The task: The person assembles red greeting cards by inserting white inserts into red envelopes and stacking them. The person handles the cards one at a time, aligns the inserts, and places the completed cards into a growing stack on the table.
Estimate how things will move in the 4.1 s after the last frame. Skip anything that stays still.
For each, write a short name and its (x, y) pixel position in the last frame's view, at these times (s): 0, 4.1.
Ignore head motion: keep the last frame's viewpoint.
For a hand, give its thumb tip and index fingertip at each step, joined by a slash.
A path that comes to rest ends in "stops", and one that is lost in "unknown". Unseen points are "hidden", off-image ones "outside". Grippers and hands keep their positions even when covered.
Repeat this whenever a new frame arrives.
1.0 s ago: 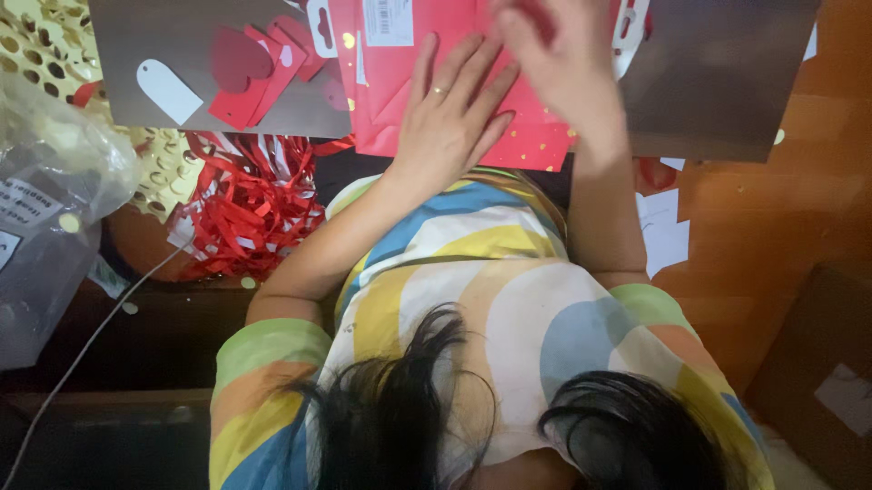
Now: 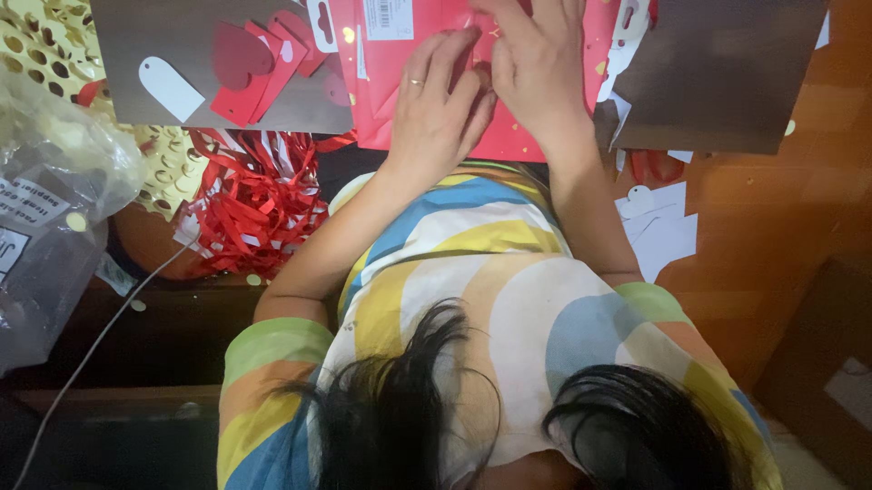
bunch of red gift bags: (463, 82) (439, 27)
left hand: (488, 93)/(480, 71) (612, 36)/outside

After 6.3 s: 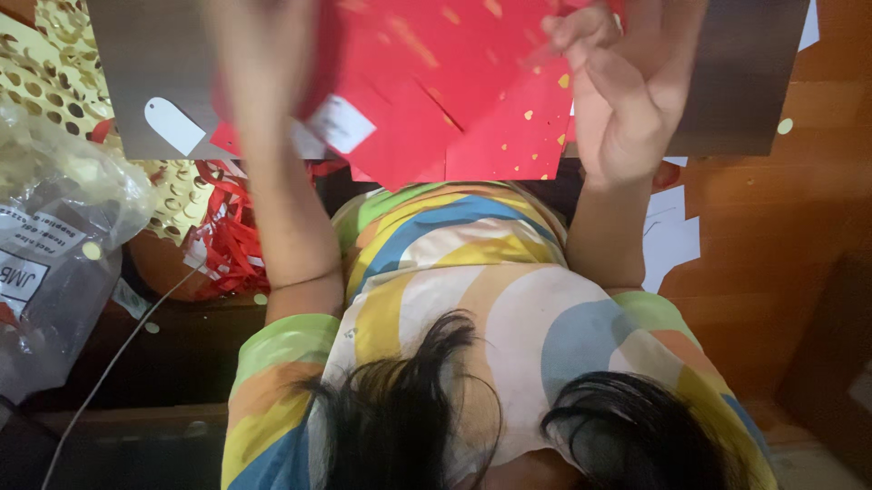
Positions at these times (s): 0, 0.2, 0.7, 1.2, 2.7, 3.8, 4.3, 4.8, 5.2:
bunch of red gift bags: (477, 129) (477, 129) (477, 129) (477, 129) (451, 89) (454, 118) (453, 94) (456, 141) (459, 176)
red gift bag with barcode: (395, 68) (295, 70) (239, 69) (242, 68) (242, 68) (400, 60) hidden hidden hidden
left hand: outside outside (300, 32)/(230, 2) (452, 133)/(447, 109) (464, 135)/(471, 98) (390, 157)/(393, 119) (422, 86)/(396, 49) unknown
right hand: (590, 64)/outside (542, 48)/outside (498, 53)/outside (489, 58)/outside (498, 59)/outside (610, 57)/(695, 12) (627, 60)/outside (603, 62)/outside (677, 29)/outside

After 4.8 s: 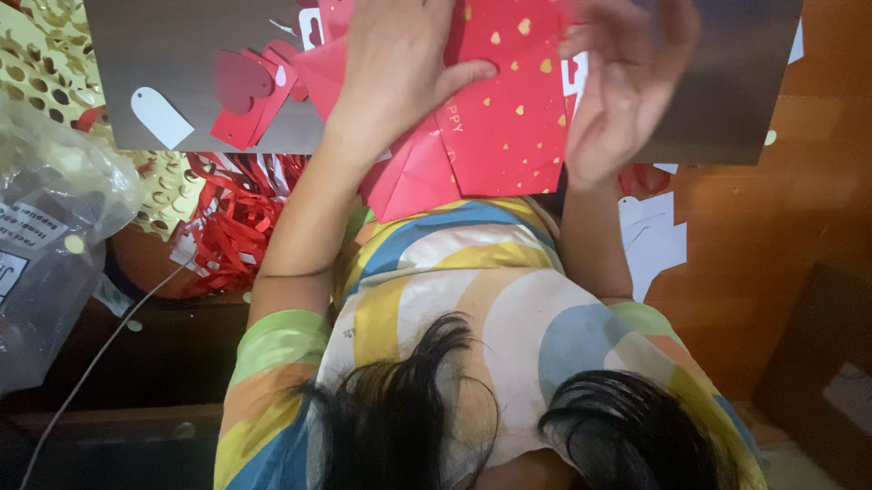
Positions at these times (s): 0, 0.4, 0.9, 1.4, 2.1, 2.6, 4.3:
bunch of red gift bags: (467, 140) (469, 177) (465, 179) (465, 165) (467, 187) (460, 187) hidden
red gift bag with gold hearts: hidden (454, 57) (451, 61) (471, 56) (522, 45) (492, 49) hidden
right hand: (614, 68)/outside (684, 38)/outside outside unknown

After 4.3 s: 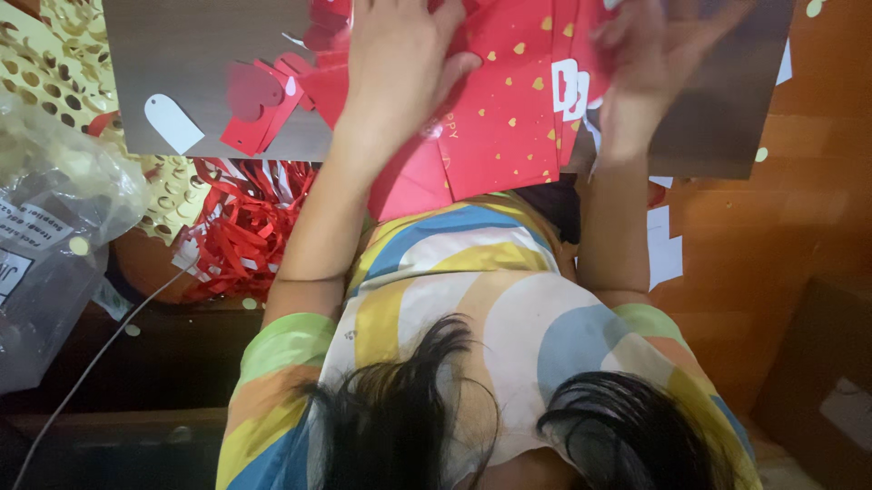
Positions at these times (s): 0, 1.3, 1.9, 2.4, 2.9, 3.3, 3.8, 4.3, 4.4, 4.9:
bunch of red gift bags: hidden (475, 204) (479, 199) (496, 150) (492, 123) (476, 102) (482, 239) (478, 219) (479, 215) (488, 191)
red gift bag with gold hearts: hidden (461, 70) (466, 66) (477, 36) hidden hidden hidden hidden hidden hidden
red gift bag with gold hearts: hidden hidden hidden hidden hidden hidden (471, 68) (450, 64) (444, 63) (441, 56)
right hand: (648, 4)/outside (530, 96)/(529, 15) (487, 80)/(502, 18) (456, 92)/(443, 50) (471, 83)/(487, 32) (631, 70)/(678, 34) (680, 36)/outside (467, 28)/(468, 12) (465, 27)/(467, 13) (458, 39)/(459, 27)

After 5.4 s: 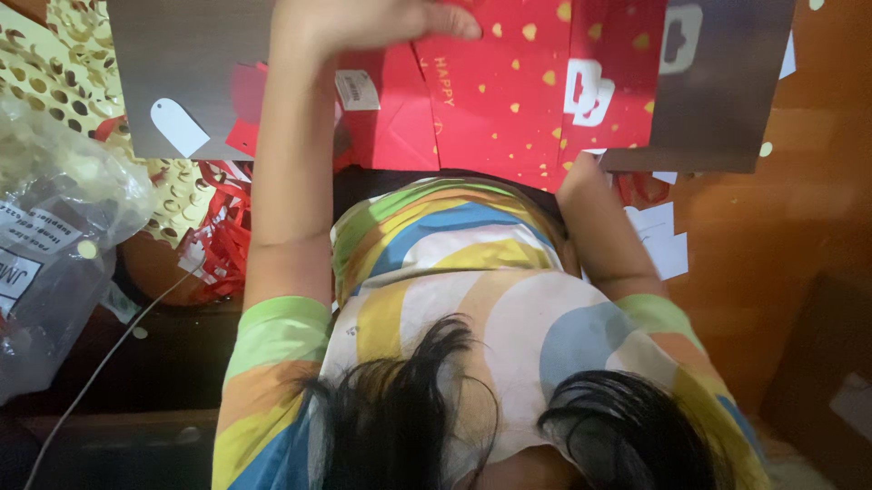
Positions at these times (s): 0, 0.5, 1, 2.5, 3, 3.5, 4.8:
bunch of red gift bags: (484, 88) (475, 86) (487, 147) (484, 176) (494, 151) (492, 139) (482, 227)
red gift bag with gold hearts: hidden hidden (489, 44) (466, 59) (468, 44) hidden hidden
left hand: (472, 33)/(450, 12) (468, 24)/(438, 3) (465, 157)/(465, 126) (453, 193)/(456, 158) (463, 157)/(454, 118) (460, 143)/(473, 99) (491, 258)/(485, 248)
right hand: (499, 57)/(530, 19) (607, 42)/(681, 18) (642, 48)/(704, 20) (481, 42)/(491, 8) (491, 17)/outside unknown

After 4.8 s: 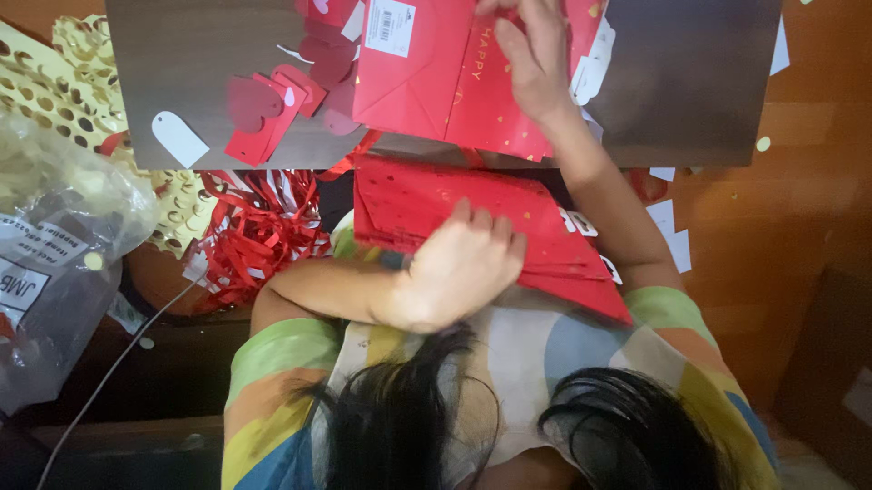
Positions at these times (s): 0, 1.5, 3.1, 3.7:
bunch of red gift bags: (484, 229) (485, 191) (491, 187) (493, 181)
left hand: (493, 259)/(487, 249) (510, 192)/(513, 169) (515, 193)/(523, 168) (514, 171)/(530, 145)
right hand: (501, 25)/(492, 10) (488, 36)/(479, 29) unknown

